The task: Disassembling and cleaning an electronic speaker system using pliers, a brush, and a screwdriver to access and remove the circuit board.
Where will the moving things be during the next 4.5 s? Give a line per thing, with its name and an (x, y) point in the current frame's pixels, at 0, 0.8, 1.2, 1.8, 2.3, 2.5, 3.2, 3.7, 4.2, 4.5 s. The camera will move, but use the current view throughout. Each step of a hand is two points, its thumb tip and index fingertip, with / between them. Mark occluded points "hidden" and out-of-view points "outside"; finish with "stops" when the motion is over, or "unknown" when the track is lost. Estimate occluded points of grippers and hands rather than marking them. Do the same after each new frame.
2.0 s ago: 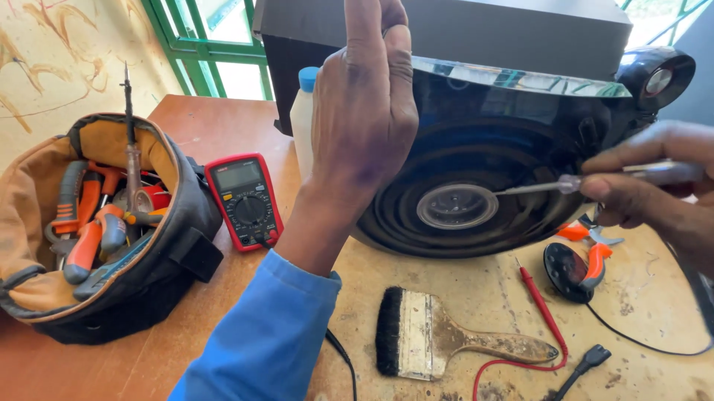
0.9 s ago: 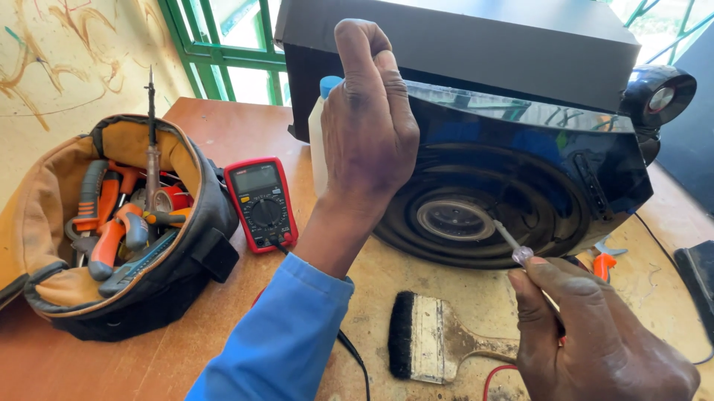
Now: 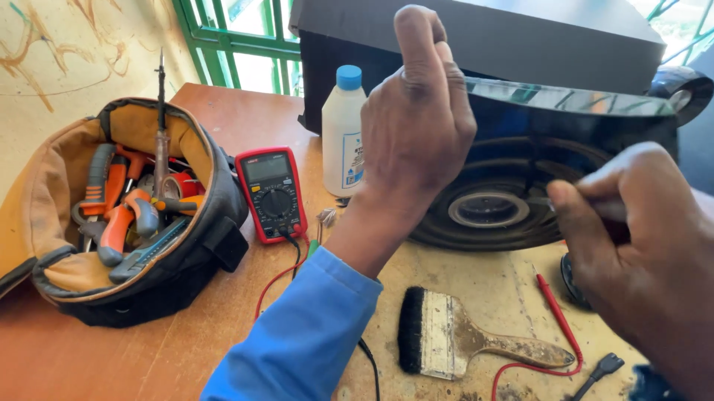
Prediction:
black octagonal speaker front panel: (502, 178) (501, 172) (518, 173) (527, 163) (476, 164) (488, 167) (544, 191) (488, 278) (472, 282) (472, 282)
clear-handled tester screwdriver: (569, 205) (528, 235) (538, 231) (546, 256) (527, 255) (558, 224) (664, 189) (565, 226) (550, 263) (542, 265)
round clear plastic knob: (488, 209) (470, 200) (489, 203) (511, 193) (480, 184) (494, 191) (592, 206) (507, 258) (489, 260) (489, 260)
left hand: (444, 52)/(436, 43) (454, 62)/(449, 53) (454, 60)/(449, 55) (466, 55)/(454, 46) (378, 35)/(371, 23) (365, 25)/(365, 22) (347, 194)/(355, 177) (344, 263)/(345, 268) (445, 219)/(447, 216) (487, 243)/(487, 243)
right hand: (560, 186)/(594, 199) (517, 247)/(531, 259) (532, 250)/(553, 254) (551, 259)/(571, 258) (524, 263)/(520, 245) (556, 240)/(555, 231) (631, 196)/(660, 201) (552, 232)/(573, 244) (539, 271)/(534, 264) (527, 263)/(530, 267)

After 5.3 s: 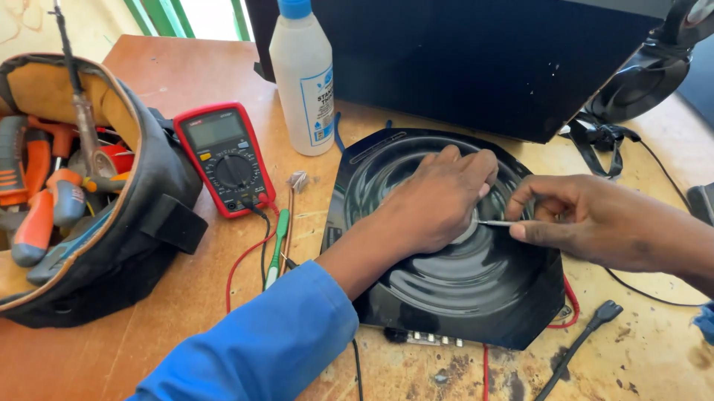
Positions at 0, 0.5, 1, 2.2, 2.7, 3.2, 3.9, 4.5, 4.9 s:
clear-handled tester screwdriver: (513, 224) (519, 215) hidden hidden (499, 232) (469, 251) (494, 273) (488, 281) (524, 243)
left hand: (472, 189)/(477, 195) (482, 189)/(486, 193) (465, 190)/(475, 194) (480, 168)/(476, 169) (459, 139)/(461, 148) (392, 142)/(405, 132) (396, 140)/(402, 128) (410, 143)/(417, 139) (444, 157)/(452, 161)
right hand: (511, 230)/(518, 237) (509, 228)/(540, 229) (512, 192)/(504, 198) (489, 222)/(516, 221) (508, 243)/(516, 241) (476, 267)/(480, 266) (495, 284)/(490, 270) (486, 280)/(483, 269) (546, 255)/(533, 276)

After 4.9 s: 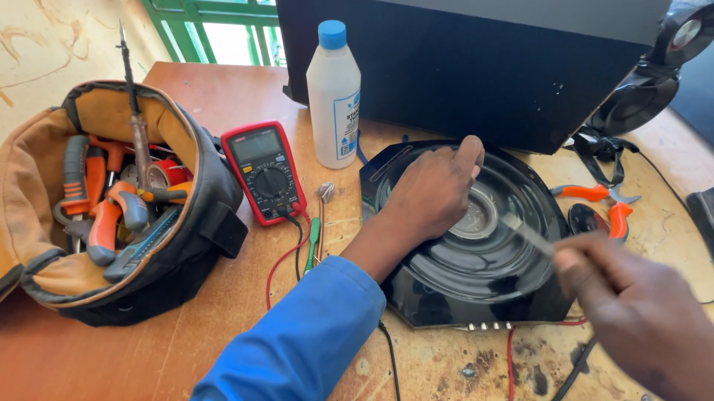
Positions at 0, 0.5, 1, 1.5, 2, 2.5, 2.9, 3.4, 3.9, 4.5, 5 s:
clear-handled tester screwdriver: (541, 243) (502, 188) (484, 183) (498, 189) (464, 181) (459, 187) (440, 185) (519, 170) (553, 140) (636, 109) (699, 142)
round clear plastic knob: (474, 214) (474, 214) (474, 214) (477, 209) (464, 210) (461, 219) (455, 216) (510, 190) (600, 166) (670, 139) (671, 158)
left hand: (465, 168)/(471, 172) (449, 170)/(451, 156) (438, 170)/(440, 177) (432, 161)/(436, 168) (407, 162)/(419, 163) (408, 170)/(415, 163) (406, 170)/(408, 161) (411, 165)/(415, 163) (418, 161)/(424, 164) (450, 151)/(455, 158) (633, 146)/(634, 151)
right hand: (561, 253)/(550, 274) (480, 204)/(490, 185) (469, 197)/(495, 196) (456, 239)/(472, 189) (455, 241)/(474, 190) (457, 262)/(462, 176) (463, 252)/(470, 199) (520, 196)/(508, 184) (653, 163)/(557, 168) (700, 143)/(637, 141) (639, 177)/(669, 140)

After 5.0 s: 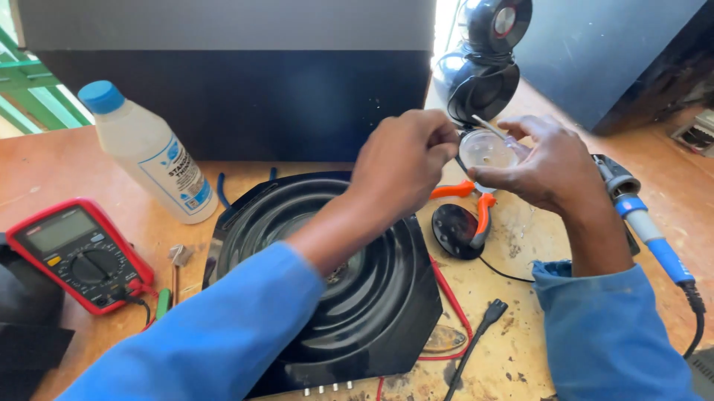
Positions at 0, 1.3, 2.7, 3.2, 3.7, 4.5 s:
black octagonal speaker front panel: (329, 284) (337, 280) (262, 215) (215, 158) (356, 235) (228, 207)
clear-handled tester screwdriver: (504, 137) (518, 160) (509, 176) stops
round clear plastic knob: (488, 156) hidden (514, 169) stops
wooden-handled paintbrush: hidden hidden (294, 378) (294, 378) (332, 383) (394, 291)
left hand: (449, 152)/(453, 156) (252, 260)/(208, 273) (144, 287)/(130, 170) (153, 304)/(91, 135) (259, 362)/(329, 266) (176, 314)/(105, 218)
right hand: (475, 176)/(501, 131) (498, 155)/(537, 154) (314, 223)/(381, 126) (369, 223)/(375, 205) (396, 324)/(391, 302) (477, 267)/(471, 241)

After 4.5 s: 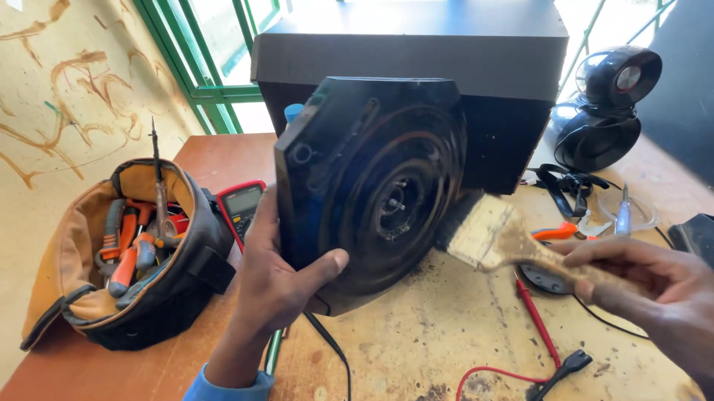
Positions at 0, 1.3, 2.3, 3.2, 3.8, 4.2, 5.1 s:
black octagonal speaker front panel: (377, 192) (354, 190) (345, 186) (375, 180) (354, 185) (346, 184) (340, 192)
wooden-handled paintbrush: (519, 245) (367, 291) (340, 216) (411, 275) (354, 242) (358, 206) (367, 251)
left hand: (345, 249)/(315, 181) (324, 252)/(299, 191) (319, 254)/(290, 182) (338, 269)/(322, 212) (328, 265)/(294, 202) (325, 265)/(290, 197) (311, 260)/(282, 195)
right hand: (572, 283)/(567, 262) (437, 300)/(427, 306) (455, 239)/(444, 230) (470, 247)/(476, 260) (403, 290)/(410, 283) (419, 222)/(426, 230) (412, 276)/(409, 274)

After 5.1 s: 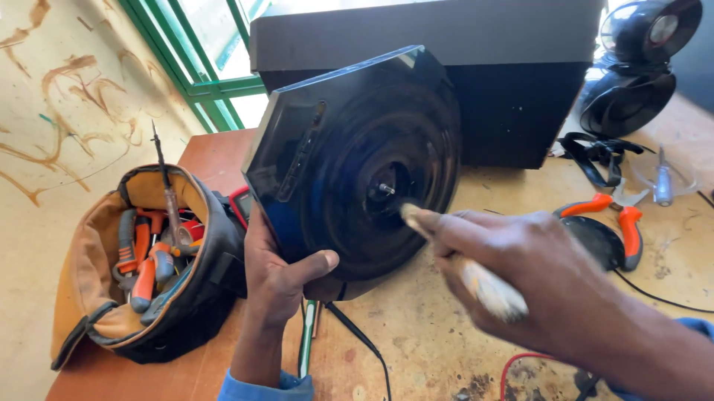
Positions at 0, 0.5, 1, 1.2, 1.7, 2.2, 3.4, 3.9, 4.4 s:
black octagonal speaker front panel: (359, 178) (366, 179) (362, 183) (372, 183) (382, 173) (449, 178) (428, 182) (375, 149) (384, 174)
wooden-handled paintbrush: (446, 251) (477, 283) (462, 192) (475, 208) (449, 297) (497, 292) (485, 252) (556, 300) (495, 205)
left hand: (336, 253)/(297, 187) (330, 254)/(297, 183) (332, 253)/(295, 178) (344, 265)/(303, 195) (360, 272)/(317, 232) (391, 271)/(381, 223) (373, 275)/(380, 222) (364, 257)/(311, 205) (362, 264)/(318, 201)
right hand: (448, 262)/(444, 260) (462, 270)/(473, 285) (454, 166)/(458, 191) (476, 169)/(489, 181) (473, 305)/(466, 278) (486, 260)/(485, 261) (494, 279)/(454, 268) (495, 236)/(471, 233) (497, 187)/(497, 204)

